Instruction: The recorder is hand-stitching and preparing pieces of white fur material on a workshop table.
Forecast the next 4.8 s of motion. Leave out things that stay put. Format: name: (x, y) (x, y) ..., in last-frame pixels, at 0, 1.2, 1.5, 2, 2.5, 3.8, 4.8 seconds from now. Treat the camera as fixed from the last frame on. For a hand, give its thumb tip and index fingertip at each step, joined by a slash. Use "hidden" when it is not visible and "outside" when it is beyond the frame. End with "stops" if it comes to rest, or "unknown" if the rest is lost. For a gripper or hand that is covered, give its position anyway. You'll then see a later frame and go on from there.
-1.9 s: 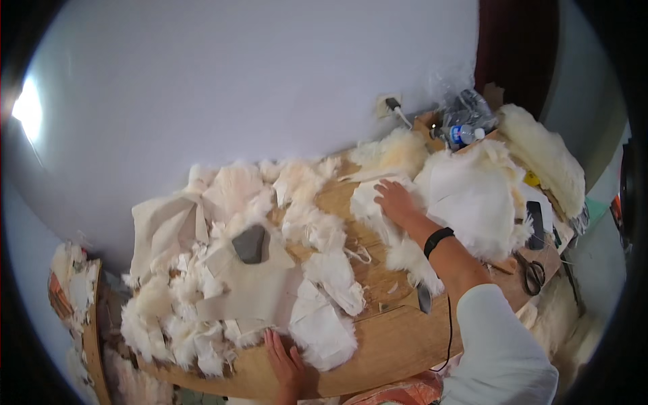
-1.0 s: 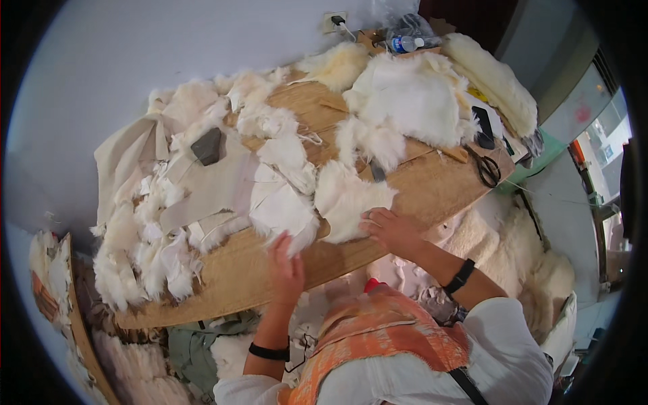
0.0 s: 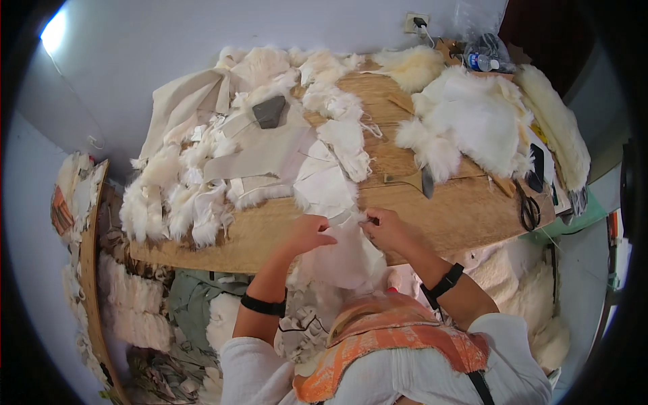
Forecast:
small white fur piece: (342, 255) (335, 247) (346, 250) (397, 236) (412, 211) (414, 209) (419, 218)
brass-handled fur knife: (421, 181) (421, 181) (421, 181) (410, 167) (460, 154) (413, 206) (440, 231)
left hand: (333, 239)/(324, 234) (355, 285)/(365, 261) (340, 233)/(333, 220) (385, 222)/(377, 219) (374, 222)/(360, 215) (370, 218)/(371, 222) (382, 236)/(384, 236)
right hand: (360, 227)/(363, 221) (369, 192)/(373, 193) (400, 173)/(402, 167) (412, 183)/(409, 173) (453, 139)/(447, 143) (406, 223)/(403, 225) (432, 242)/(430, 247)

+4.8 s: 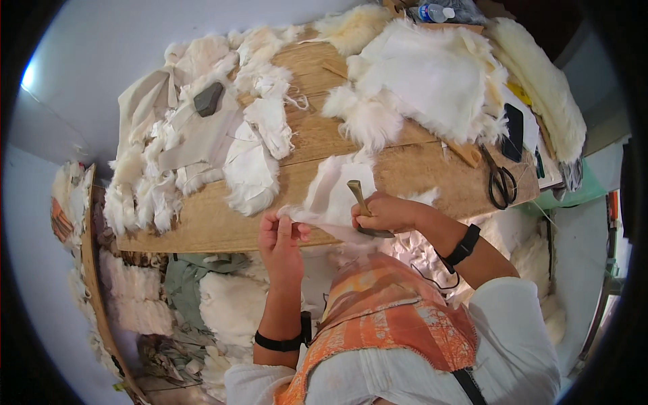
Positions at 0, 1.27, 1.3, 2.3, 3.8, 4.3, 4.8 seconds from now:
small white fur piece: (339, 195) (347, 202) (347, 202) (272, 210) (271, 229) (277, 226) (281, 231)
brass-handled fur knife: (363, 211) (369, 169) (375, 162) (412, 160) stops
narrow white fur strip: hidden (226, 245) (225, 246) (225, 227) stops
left hand: (284, 218)/(287, 218) (251, 251)/(239, 247) (273, 247)/(260, 242) (263, 254)/(261, 241) (284, 243)/(281, 217) (202, 165)/(205, 166) (251, 170)/(248, 172)
right hand: (359, 222)/(361, 226) (370, 195)/(374, 199) (369, 181)/(374, 184) (319, 247)/(309, 236) (287, 183)/(292, 183) stops

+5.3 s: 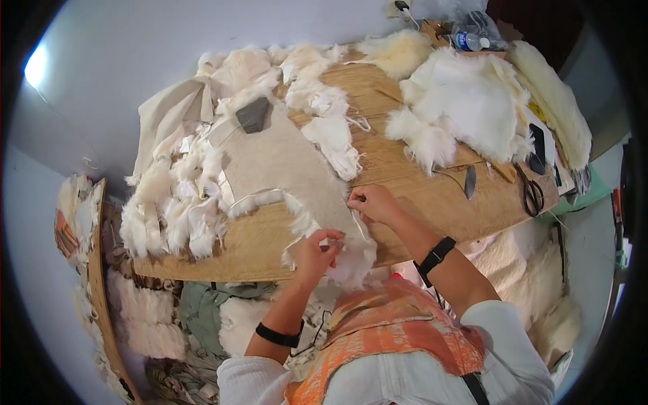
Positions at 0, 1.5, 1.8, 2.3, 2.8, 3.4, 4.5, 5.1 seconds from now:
small white fur piece: (350, 258) (331, 255) (338, 247) (338, 247) (338, 247) (338, 247) (344, 245) (345, 245)
beige pattern template: (271, 162) (260, 154) stops
needle with white thread: hidden hidden (563, 190) (555, 169) (550, 165) (497, 212) (336, 204) (331, 205)
left hand: (339, 245)/(339, 239) (350, 251)/(351, 231) (383, 260)/(389, 245) (418, 256)/(416, 247) (435, 252)/(431, 244) (437, 256)/(441, 261) (340, 220)/(335, 206) (342, 215)/(338, 206)
right hand: (351, 202)/(354, 201) (382, 202)/(384, 196) (480, 214)/(480, 210) (548, 156)/(549, 151) (550, 149)/(548, 148) (514, 148)/(512, 152) (351, 211)/(345, 201) (348, 206)/(346, 202)

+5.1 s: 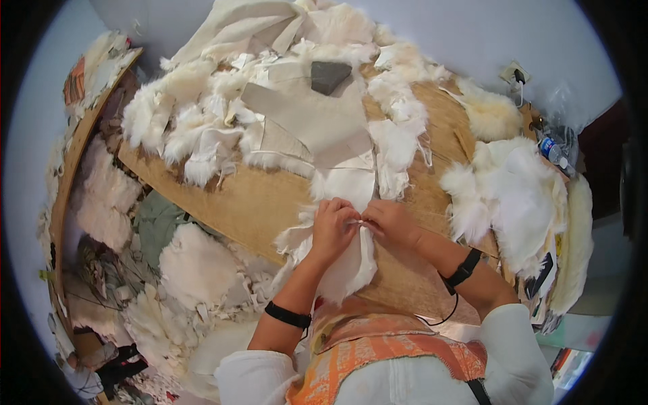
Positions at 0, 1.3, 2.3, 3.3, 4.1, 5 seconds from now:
needle with white thread: (360, 221) (360, 220) (372, 221) (384, 230) (370, 244) (367, 278)
left hand: (354, 228)/(357, 218) (352, 227)/(353, 220) (354, 229)/(353, 222) (352, 227)/(354, 222) (351, 252)/(362, 241) (353, 219)/(354, 215)
right hand: (367, 225)/(368, 220) (366, 222)/(365, 207) (380, 222)/(377, 218) (391, 234)/(393, 228) (366, 252)/(365, 246) (365, 293)/(364, 289)

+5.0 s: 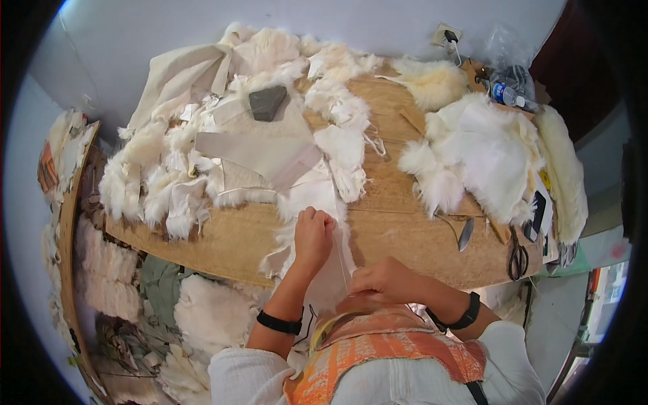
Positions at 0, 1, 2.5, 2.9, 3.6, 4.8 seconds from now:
small white fur piece: (332, 268) (319, 284) (328, 270) (327, 265) (319, 267) (325, 265)
needle with white thread: (346, 275) (348, 244) (313, 228) (313, 230) (301, 221) (315, 329)
left hand: (329, 225)/(328, 221) (324, 231)/(324, 231) (311, 240)/(308, 231) (312, 236)/(309, 228) (306, 240)/(299, 235) (304, 239)/(298, 232)
right hand: (357, 290)/(355, 286) (347, 265)/(352, 265) (319, 239)/(317, 229) (318, 231)/(319, 226) (312, 237)/(306, 218) (347, 391)/(342, 389)

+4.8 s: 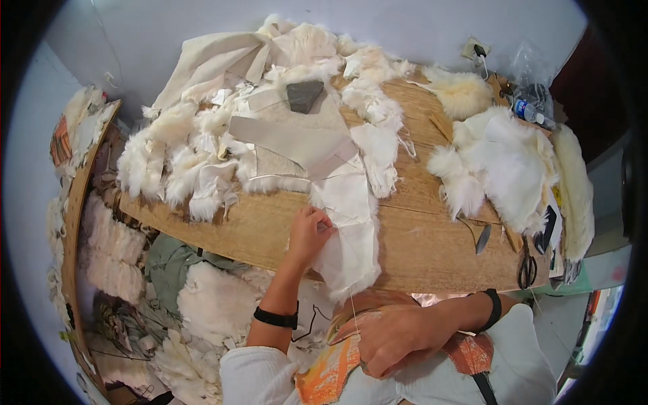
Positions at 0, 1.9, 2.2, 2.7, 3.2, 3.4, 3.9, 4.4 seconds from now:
needle with white thread: (354, 314) (348, 259) (345, 268) (365, 272) (373, 288) (371, 285) (383, 283) (400, 304)
right hand: (382, 376)/(378, 375) (351, 267)/(349, 265) (348, 268)/(348, 267) (369, 277)/(368, 276) (378, 298)/(377, 295) (377, 294)/(376, 293) (394, 297)/(392, 293) (428, 339)/(423, 339)

